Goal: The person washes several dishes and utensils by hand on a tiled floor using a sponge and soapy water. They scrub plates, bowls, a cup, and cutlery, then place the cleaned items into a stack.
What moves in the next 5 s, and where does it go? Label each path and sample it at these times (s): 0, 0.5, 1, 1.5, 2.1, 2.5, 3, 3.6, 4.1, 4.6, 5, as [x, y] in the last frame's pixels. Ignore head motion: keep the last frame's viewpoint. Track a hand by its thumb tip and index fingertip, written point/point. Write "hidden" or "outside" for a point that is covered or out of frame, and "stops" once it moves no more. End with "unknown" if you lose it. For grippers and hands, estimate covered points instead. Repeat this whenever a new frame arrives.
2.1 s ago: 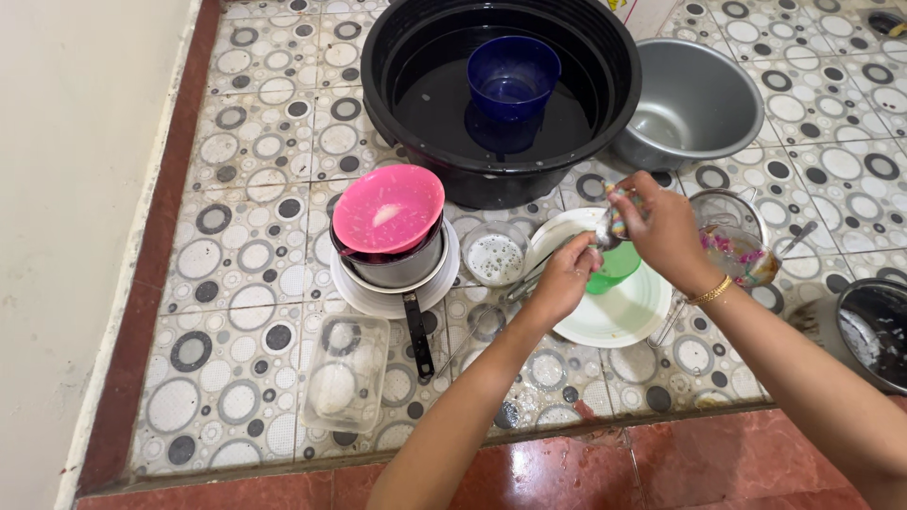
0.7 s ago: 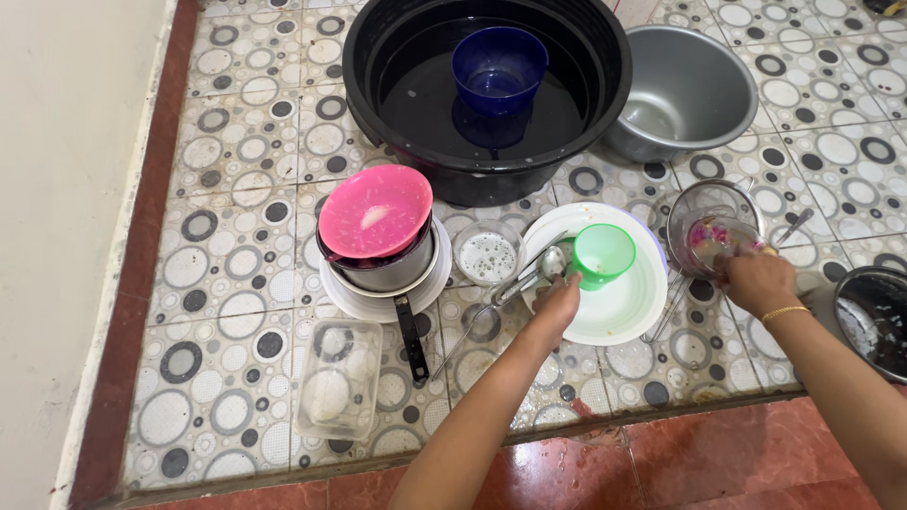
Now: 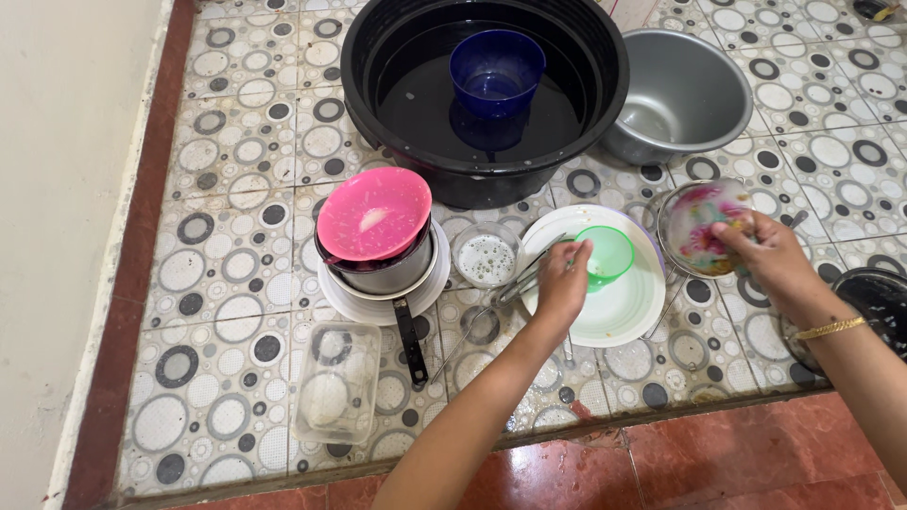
glass bowl with pink flowers: [706, 227] [518, 246] [474, 216] [467, 220] [542, 248] [569, 264] [575, 272] [574, 271] [582, 284] [569, 262] [572, 254]
soapy dish sponge: [737, 235] [536, 274] [504, 226] [541, 238] [539, 263] [557, 261] [581, 250] [565, 246] [566, 247] [567, 248] [587, 242]
left hand: [593, 240]/[583, 243] [498, 245]/[490, 223] [428, 221]/[419, 203] [426, 220]/[426, 202] [508, 242]/[513, 221] [530, 250]/[537, 234] [540, 255]/[542, 237] [534, 258]/[538, 239] [551, 261]/[552, 238] [538, 244]/[537, 219] [543, 238]/[543, 207]
right hand: [713, 228]/[708, 232] [536, 301]/[537, 281] [483, 271]/[466, 257] [534, 235]/[531, 236] [546, 293]/[531, 274] [549, 273]/[549, 254] [570, 246]/[577, 229] [554, 282]/[546, 262] [568, 270]/[563, 257] [578, 260]/[566, 245] [599, 242]/[601, 230]

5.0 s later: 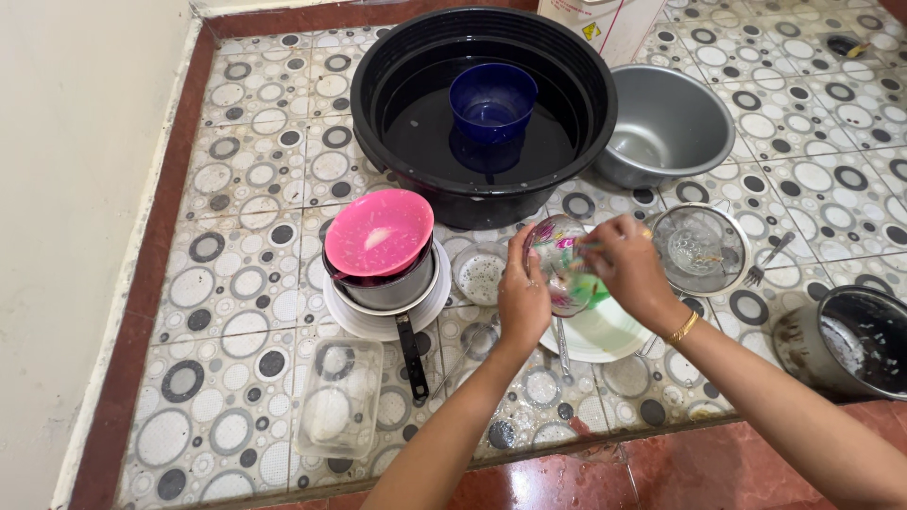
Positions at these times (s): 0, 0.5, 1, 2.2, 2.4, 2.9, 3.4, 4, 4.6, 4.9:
glass bowl with pink flowers: [561, 265] [564, 255] [577, 274] [583, 293] [589, 296] [568, 263] [572, 266] [564, 277] [571, 264] [559, 273]
soapy dish sponge: [575, 255] [601, 241] [599, 248] [561, 248] [584, 243] [601, 257] [604, 244] [569, 286] [554, 270] [557, 290]
left hand: [534, 250]/[534, 222] [523, 243]/[526, 217] [549, 259]/[551, 231] [550, 264]/[556, 245] [554, 268]/[561, 249] [538, 251]/[539, 220] [533, 254]/[537, 226] [527, 257]/[537, 237] [530, 249]/[535, 224] [524, 257]/[532, 234]
right hand: [587, 255]/[588, 244] [608, 238]/[593, 237] [585, 244]/[595, 246] [559, 262]/[555, 238] [567, 255]/[584, 237] [573, 274]/[586, 257] [582, 255]/[593, 237] [569, 310]/[553, 291] [561, 298]/[546, 264] [565, 317]/[550, 288]

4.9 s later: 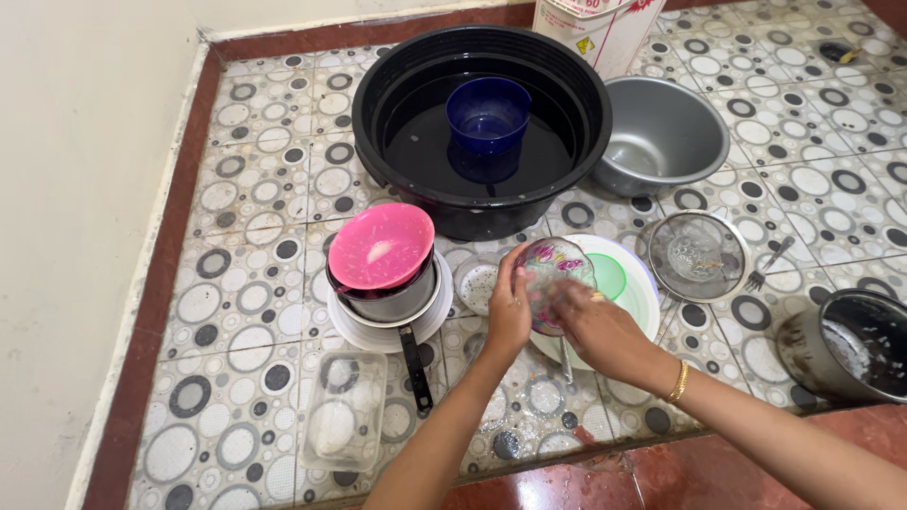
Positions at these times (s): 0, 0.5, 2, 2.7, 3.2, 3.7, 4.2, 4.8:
glass bowl with pink flowers: [554, 283] [546, 288] [564, 283] [555, 302] [627, 285] [598, 342] [586, 328] [587, 316]
soapy dish sponge: [553, 300] hidden [530, 287] [581, 295] [656, 278] [622, 353] [602, 340] [716, 259]
left hand: [519, 268]/[526, 245] [511, 270]/[514, 253] [503, 261]/[527, 262] [511, 262]/[547, 267] [529, 277]/[543, 282] [529, 305]/[531, 309] [537, 315]/[542, 320] [530, 305]/[538, 309]
right hand: [562, 327]/[545, 299] [545, 306]/[533, 260] [525, 304]/[512, 277] [565, 313]/[551, 295] [622, 282]/[625, 291] [618, 390]/[599, 380] [591, 371]/[585, 349] [689, 275]/[691, 268]

